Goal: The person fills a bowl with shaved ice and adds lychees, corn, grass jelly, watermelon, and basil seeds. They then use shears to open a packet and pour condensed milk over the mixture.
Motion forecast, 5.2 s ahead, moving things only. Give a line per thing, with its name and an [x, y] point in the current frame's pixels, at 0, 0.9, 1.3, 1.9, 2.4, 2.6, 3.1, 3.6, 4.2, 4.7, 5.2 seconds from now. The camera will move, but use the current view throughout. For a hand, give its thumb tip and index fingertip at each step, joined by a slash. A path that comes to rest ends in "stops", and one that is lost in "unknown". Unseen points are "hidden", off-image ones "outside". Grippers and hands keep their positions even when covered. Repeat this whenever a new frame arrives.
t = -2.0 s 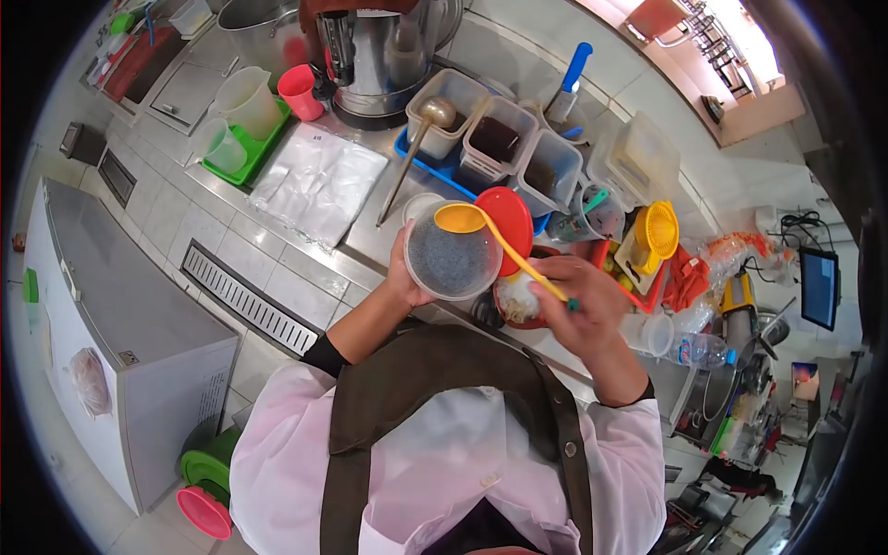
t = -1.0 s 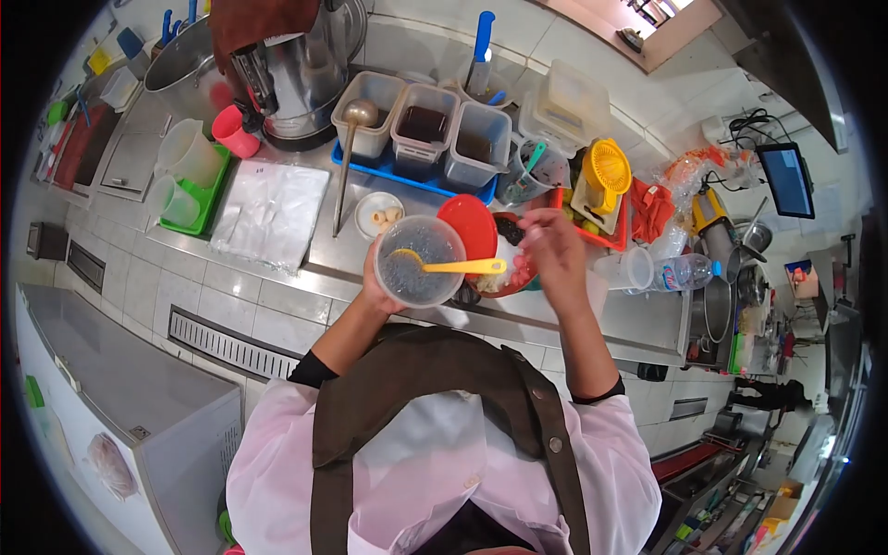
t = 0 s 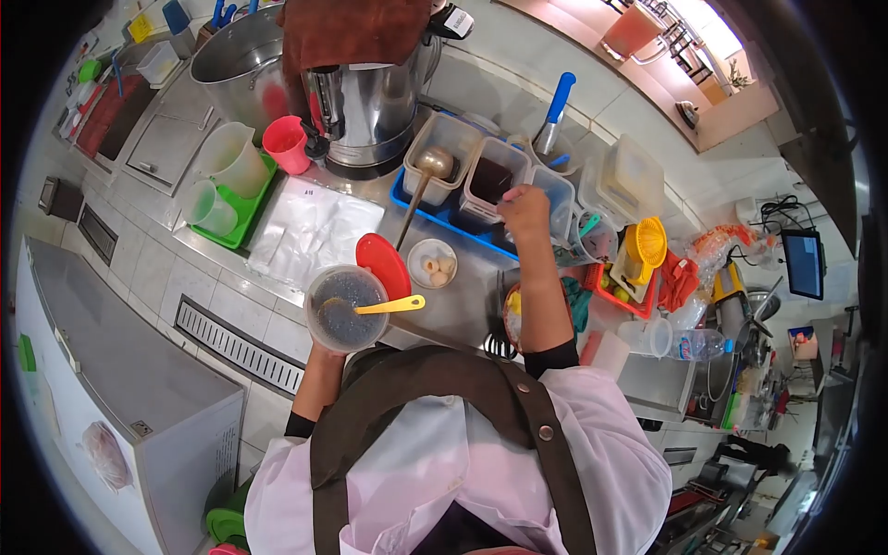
clear round tub of basil seeds: [347, 309] [373, 281] [366, 295] [362, 304] [362, 306] [364, 307] [392, 313] [426, 324] [441, 321] [435, 321] [425, 316]
yellow plastic spoon: [375, 308] [403, 288] [395, 299] [390, 309] [390, 312] [391, 310] [420, 321] [450, 334] [464, 332] [458, 332] [449, 326]
round red lid: [384, 266] [421, 248] [413, 259] [409, 268] [409, 271] [411, 272] [440, 284] [476, 300] [490, 299] [485, 299] [475, 291]
metal syrup ladle with dark handle: [499, 191] [520, 191] [526, 196] [527, 206] [535, 206] [561, 214] [613, 322] [589, 346] [602, 346] [581, 358] [590, 341]
left hand: [307, 291]/[353, 270] [336, 252]/[387, 243] [327, 268]/[380, 255] [323, 279]/[374, 264] [322, 282]/[373, 266] [326, 282]/[376, 266] [358, 284]/[407, 274] [398, 291]/[445, 287] [411, 287]/[461, 285] [406, 286]/[454, 284] [392, 283]/[440, 277]
right hand: [497, 203]/[505, 199] [557, 189]/[555, 192] [565, 194]/[565, 197] [561, 203]/[562, 205] [577, 205]/[577, 208] [609, 219]/[607, 223] [655, 341]/[652, 342] [604, 360]/[604, 364] [605, 363]/[607, 366] [569, 390]/[576, 392] [591, 374]/[594, 375]

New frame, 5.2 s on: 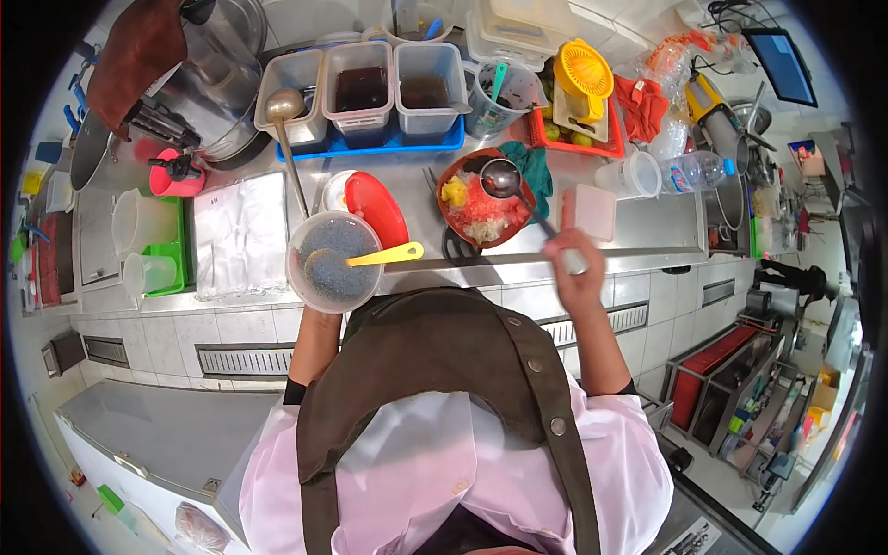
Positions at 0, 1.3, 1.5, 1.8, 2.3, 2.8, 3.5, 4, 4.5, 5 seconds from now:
clear round tub of basil seeds: [334, 262] [296, 272] [301, 273] [313, 271] [320, 278] [321, 279] [330, 273] [310, 281] [365, 259] [404, 240]
yellow plastic spoon: [365, 259] [316, 263] [324, 266] [339, 263] [348, 275] [350, 276] [362, 271] [333, 277] [391, 256] [433, 242]
round red lid: [376, 210] [337, 210] [342, 214] [354, 214] [361, 220] [361, 219] [374, 214] [351, 218] [409, 211] [424, 207]
metal syrup ladle with dark handle: [531, 210] [422, 67] [485, 88] [544, 184] [520, 190] [550, 190] [562, 225] [444, 64] [392, 110] [392, 110]
left hand: [284, 248]/[332, 214] [251, 269]/[288, 228] [256, 270]/[295, 227] [267, 263]/[308, 225] [270, 268]/[316, 231] [271, 267]/[321, 229] [279, 258]/[333, 223] [268, 273]/[309, 239] [320, 245]/[359, 230] [366, 220]/[404, 224]
right hand: [549, 250]/[554, 250] [455, 30]/[458, 32] [558, 60]/[559, 62] [609, 176]/[608, 177] [540, 193]/[543, 197] [563, 206]/[566, 210] [597, 235]/[598, 236] [518, 54]/[516, 53] [370, 135]/[373, 103] [439, 205]/[429, 191]

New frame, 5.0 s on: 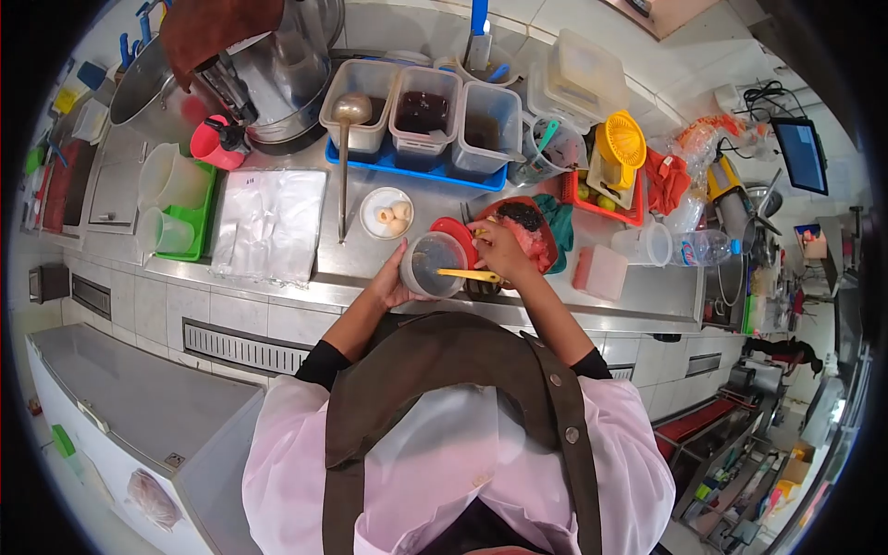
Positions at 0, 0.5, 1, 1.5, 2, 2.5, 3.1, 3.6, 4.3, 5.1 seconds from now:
clear round tub of basil seeds: [434, 266] [414, 260] stops
yellow plastic spoon: [462, 273] [440, 271] stops
round red lid: [455, 239] [451, 225] [447, 215] stops
translucent rectangular box lid: [588, 71] [588, 71] [591, 70] [617, 50] [617, 52] [608, 74] [590, 75] stops
yellow and blue condensed milk packet: hidden hidden hidden [608, 73] [657, 88] [707, 227] [637, 290] [410, 329] [322, 354] [377, 366]
black-handled shears: [479, 287] [479, 287] [479, 287] [479, 287] [479, 287] [479, 287] [479, 287] [479, 287] [476, 271] [485, 365]
left hand: [405, 239]/[437, 251] [376, 240]/[381, 239] [556, 139]/[580, 98] [594, 53]/[594, 45] [592, 59]/[587, 52] [599, 93]/[603, 63] [649, 209]/[654, 155] [375, 314]/[399, 303] [290, 326]/[310, 322] [368, 333]/[384, 332]
right hand: [475, 241]/[468, 225] [486, 213]/[480, 203] [623, 101]/[615, 82] [646, 85]/[649, 80] [670, 94]/[668, 94] [718, 241]/[713, 243] [633, 285]/[634, 277] [484, 303]/[481, 284] [480, 293]/[490, 290] [486, 405]/[480, 388]

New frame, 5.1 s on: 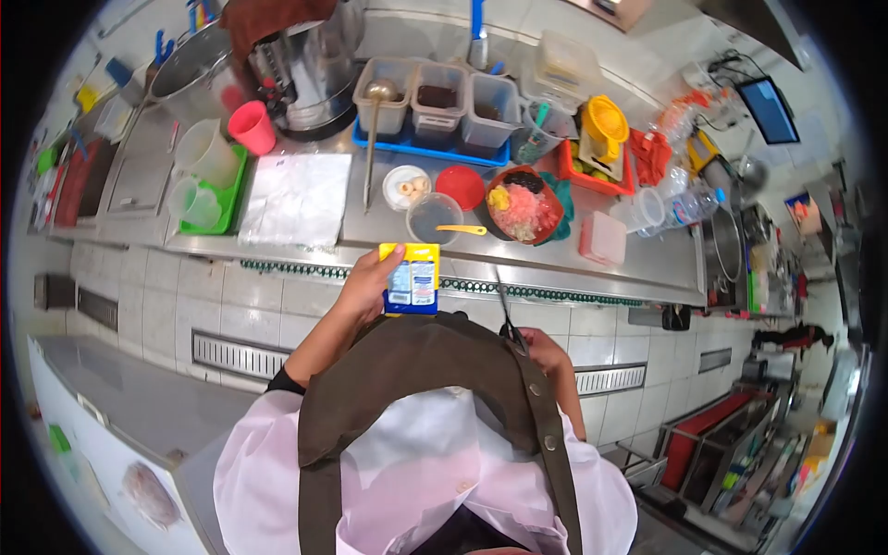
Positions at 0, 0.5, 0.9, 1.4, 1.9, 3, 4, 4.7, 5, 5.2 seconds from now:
yellow and blue condensed milk packet: [411, 279] [487, 280] [471, 280] [423, 236] [436, 244] [460, 257] [418, 300] [396, 284] [479, 223] [534, 225]
black-handled shears: [506, 315] [539, 242] [510, 242] [519, 259] [508, 263] [480, 243] [504, 236] [488, 60] [480, 55] [480, 55]
left hand: [403, 247]/[416, 254] [484, 264]/[483, 275] [466, 268]/[468, 268] [395, 228]/[403, 225] [404, 234]/[412, 226] [434, 247]/[435, 239] [397, 290]/[403, 287] [369, 291]/[376, 284] [456, 226]/[462, 224] [508, 224]/[510, 204]
right hand: [511, 352]/[504, 338] [502, 285]/[519, 259] [490, 279]/[503, 266] [514, 299]/[527, 267] [506, 306]/[534, 277] [507, 290]/[531, 255] [495, 261]/[514, 240] [504, 66]/[493, 48] [503, 270]/[464, 219] [506, 263]/[498, 226]

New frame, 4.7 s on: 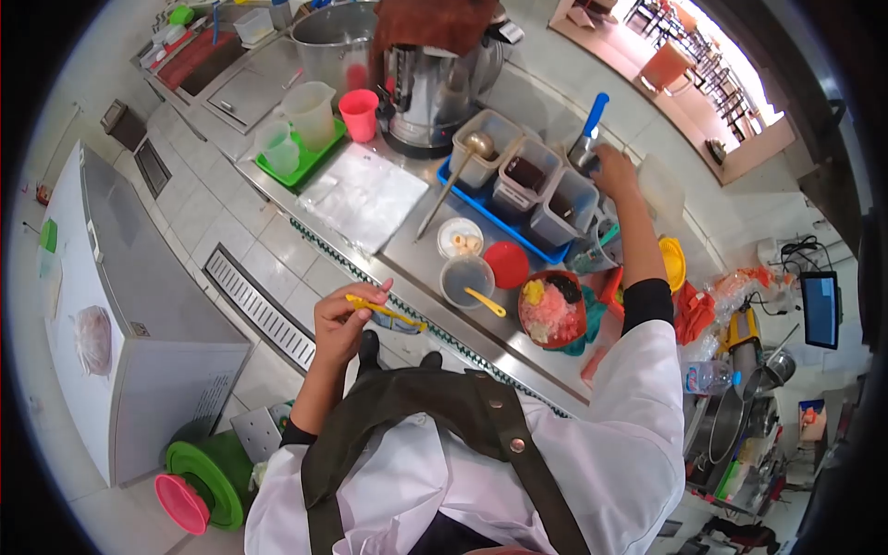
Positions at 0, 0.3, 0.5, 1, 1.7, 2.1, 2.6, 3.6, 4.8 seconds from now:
yellow and blue condensed milk packet: [393, 318] [488, 306] [537, 332] [573, 328] [559, 304] [553, 305] [561, 305] [587, 318] [578, 331]
thin yellow packet strip: hidden hidden hidden [451, 277] [389, 265] [389, 263] [390, 262] [399, 265] [401, 267]
left hand: [368, 310]/[378, 308] [469, 298]/[476, 299] [517, 320]/[529, 303] [445, 288]/[456, 276] [384, 275]/[394, 265] [384, 272]/[394, 264] [386, 271]/[396, 263] [395, 274]/[405, 266] [393, 274]/[405, 266]
right hand: [596, 173]/[594, 153] [491, 356]/[482, 295] [500, 351]/[512, 317] [565, 348]/[564, 334] [553, 311]/[558, 325] [551, 309]/[556, 326] [560, 308]/[564, 324] [585, 321]/[587, 335] [576, 335]/[574, 336]

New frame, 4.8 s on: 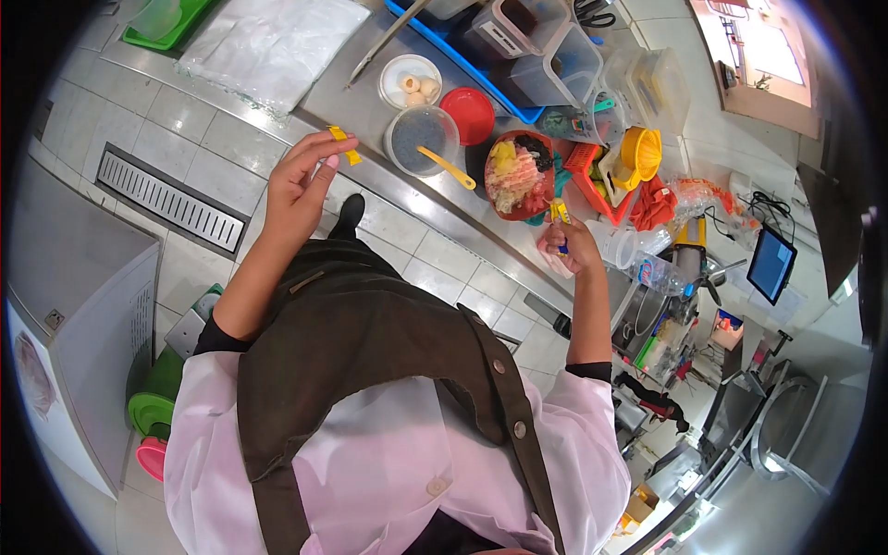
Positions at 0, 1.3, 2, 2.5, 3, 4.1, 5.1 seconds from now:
yellow and blue condensed milk packet: [559, 216] [556, 158] [558, 196] [564, 192] [564, 195] [166, 112] [97, 104]
thin yellow packet strip: [346, 144] hidden [344, 143] [336, 144] [337, 143] [96, 151] [127, 54]
right hand: [555, 220]/[553, 222] [557, 158]/[557, 177] [558, 200]/[553, 198] [563, 187]/[560, 190] [565, 191]/[568, 208] [111, 125]/[112, 126] [120, 136]/[125, 133]

